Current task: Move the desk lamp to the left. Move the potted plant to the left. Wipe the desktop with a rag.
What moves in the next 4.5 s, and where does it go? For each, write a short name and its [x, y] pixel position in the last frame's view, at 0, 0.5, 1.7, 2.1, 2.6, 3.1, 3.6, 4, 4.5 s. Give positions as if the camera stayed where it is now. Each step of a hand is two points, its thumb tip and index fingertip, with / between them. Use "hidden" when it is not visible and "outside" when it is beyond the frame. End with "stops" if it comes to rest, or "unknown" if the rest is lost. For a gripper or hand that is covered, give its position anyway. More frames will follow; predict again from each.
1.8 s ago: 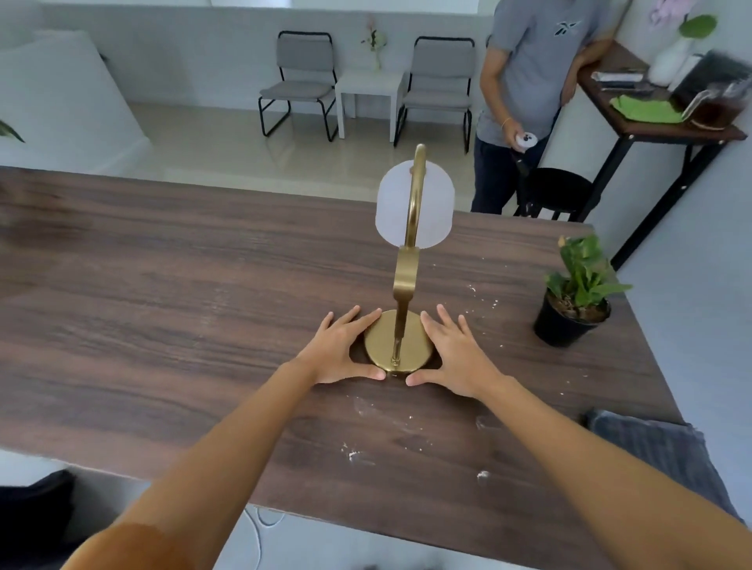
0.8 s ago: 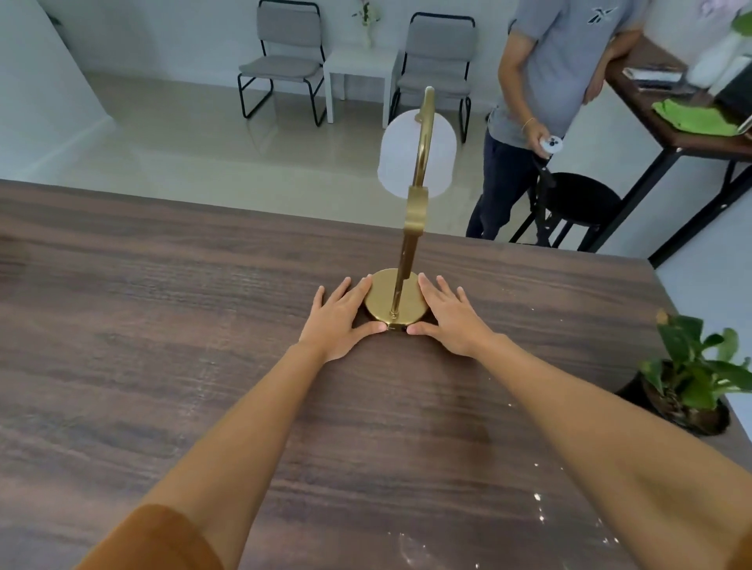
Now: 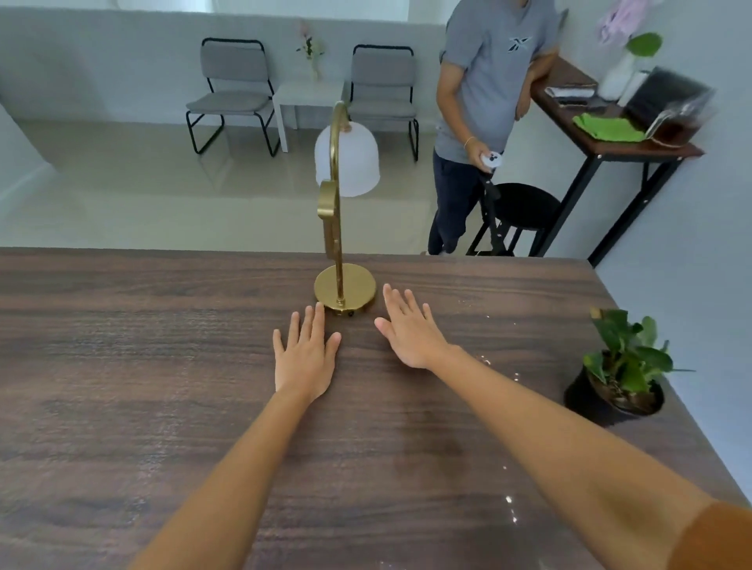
small green plant in black pot: [619, 376] [619, 376] [467, 257] [439, 258] stops
dark gray rag: outside outside outside outside outside outside [604, 499] outside [553, 541]
left hand: [334, 332]/[316, 305] [555, 416]/[543, 368] [461, 282]/[444, 261] [432, 282]/[416, 265] [416, 323]/[396, 297] [346, 483]/[330, 443] [349, 478]/[329, 435] stops
right hand: [381, 318]/[389, 285] [636, 455]/[627, 450] [477, 284]/[491, 260] [449, 285]/[460, 264] [508, 324]/[504, 306] outside/[709, 550] [513, 490]/[511, 434] [643, 537]/[639, 469] [484, 524]/[479, 460]

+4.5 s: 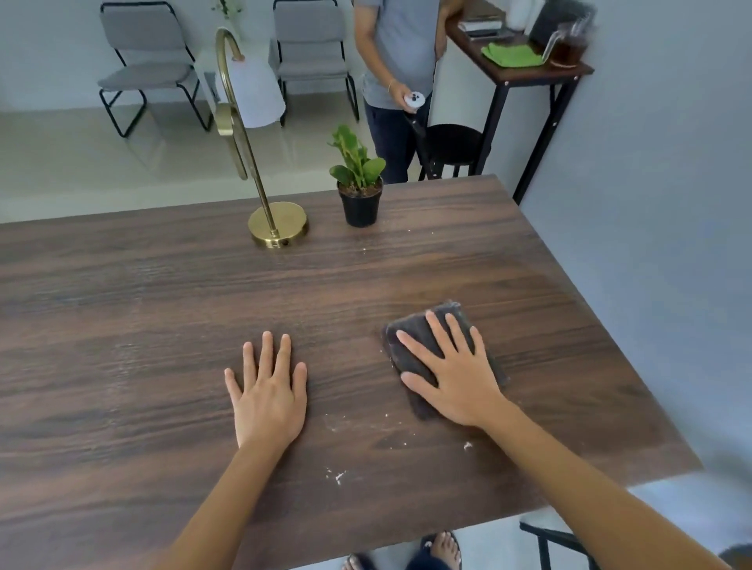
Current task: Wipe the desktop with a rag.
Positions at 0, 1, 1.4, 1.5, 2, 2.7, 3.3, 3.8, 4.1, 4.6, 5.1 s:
dark gray rag: [442, 357] [466, 323] [429, 228] [414, 244] [529, 309] [497, 256] [425, 211] [451, 214] [483, 191] [575, 320] [508, 230]
left hand: [299, 365]/[282, 337] [293, 347]/[275, 318] [293, 343]/[277, 315] [293, 344]/[277, 315] [308, 317]/[289, 290] [324, 298]/[306, 272] stops
right hand: [407, 375]/[403, 334] [448, 346]/[434, 315] [398, 232]/[409, 214] [383, 249]/[388, 227] [499, 322]/[498, 288] [470, 265]/[471, 243] [403, 212]/[393, 205] [421, 215]/[426, 198] [456, 184]/[468, 174] [548, 315]/[560, 293] [480, 219]/[494, 205]

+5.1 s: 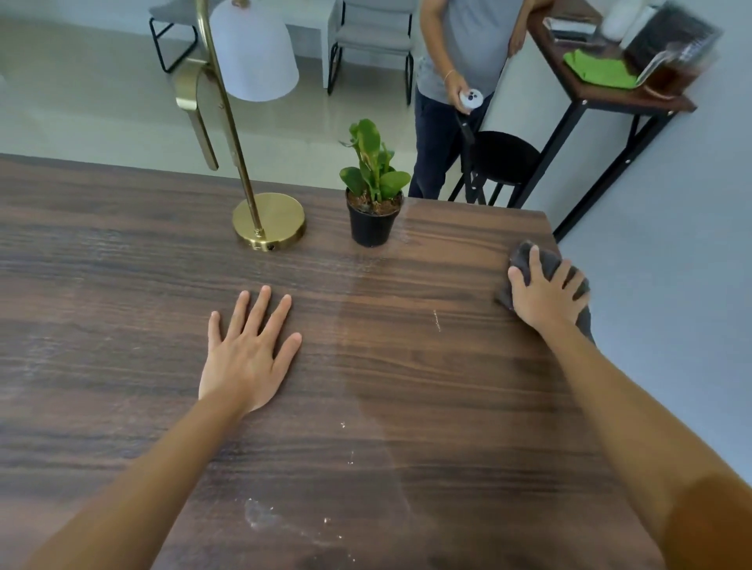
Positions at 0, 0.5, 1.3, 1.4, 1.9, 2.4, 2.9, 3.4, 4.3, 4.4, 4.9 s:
dark gray rag: [546, 291] [425, 347] [328, 387] [296, 459] [511, 447] outside [518, 483] outside outside outside outside
left hand: [293, 334]/[282, 293] [295, 335]/[284, 297] [157, 417]/[156, 370] [157, 417]/[156, 371] [157, 425]/[157, 377] [140, 436]/[140, 388] [147, 434]/[148, 385] [152, 432]/[150, 385] [244, 424]/[242, 374] [243, 426]/[242, 375] [225, 437]/[229, 381]
right hand: [514, 269]/[536, 253] [391, 350]/[391, 312] [274, 393]/[293, 346] [240, 477]/[250, 416] [458, 411]/[498, 387] outside/[318, 565] [461, 451]/[503, 419] outside/[538, 557] outside/[655, 563] [596, 515]/[642, 490] outside/[403, 547]

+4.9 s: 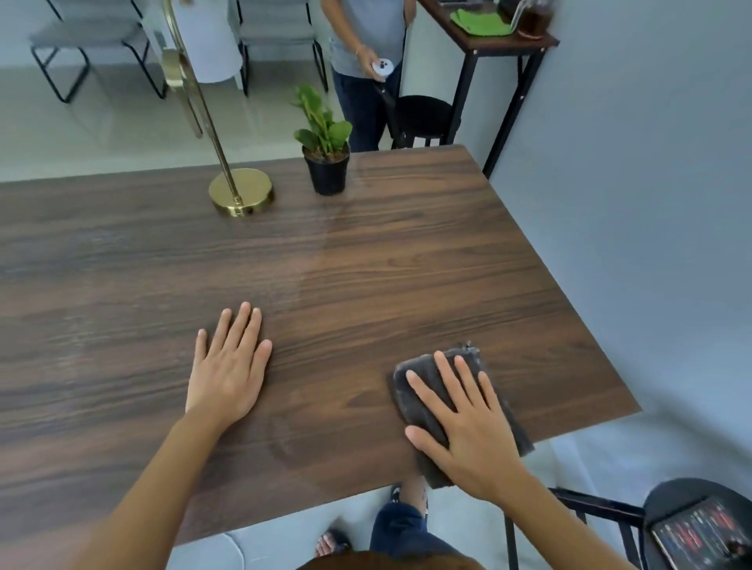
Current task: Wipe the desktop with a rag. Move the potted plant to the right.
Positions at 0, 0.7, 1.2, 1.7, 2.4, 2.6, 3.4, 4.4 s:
dark gray rag: [456, 411] [285, 367] [341, 280] [397, 381] [407, 320] [386, 246] [496, 377] [527, 333]
left hand: [264, 342]/[251, 310] [175, 366]/[162, 333] [175, 373]/[156, 341] [185, 367]/[164, 336] [246, 289]/[230, 266] [247, 289]/[231, 266] [245, 291]/[233, 269] [308, 184]/[300, 177]
right hand: [413, 427]/[415, 374] [244, 391]/[235, 351] [298, 284]/[309, 254] [362, 403]/[351, 361] [376, 334]/[370, 301] [350, 240]/[362, 215] [459, 386]/[462, 339] [409, 181]/[393, 182]

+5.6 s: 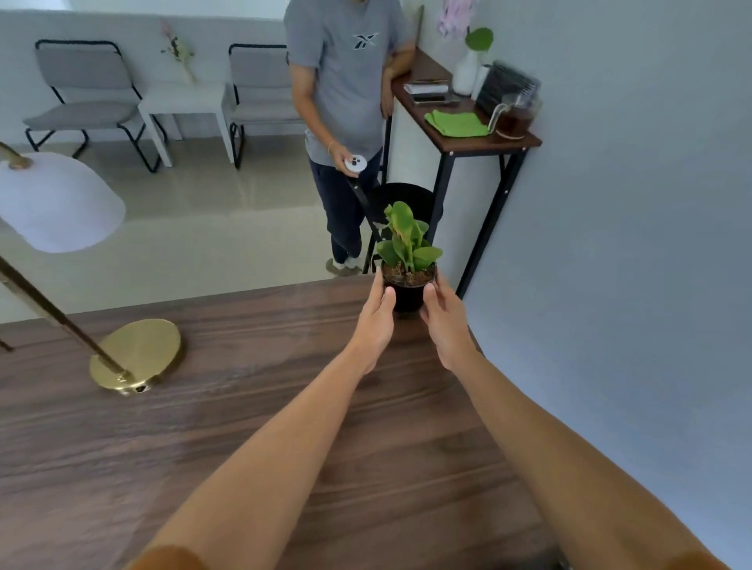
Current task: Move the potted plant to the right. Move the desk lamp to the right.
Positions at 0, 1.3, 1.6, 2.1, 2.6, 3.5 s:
brass desk lamp with white shade: [29, 294] [38, 279] [53, 276] [157, 256] [223, 232] [321, 230]
left hand: [392, 287]/[381, 263] [147, 389]/[87, 380] [152, 374]/[94, 368] [212, 347]/[183, 324] [281, 345]/[243, 317] [313, 324]/[297, 294]
right hand: [423, 280]/[432, 264] [152, 328]/[144, 316] [162, 337]/[161, 314] [258, 345]/[258, 325] [294, 315]/[295, 290] [357, 322]/[352, 303]

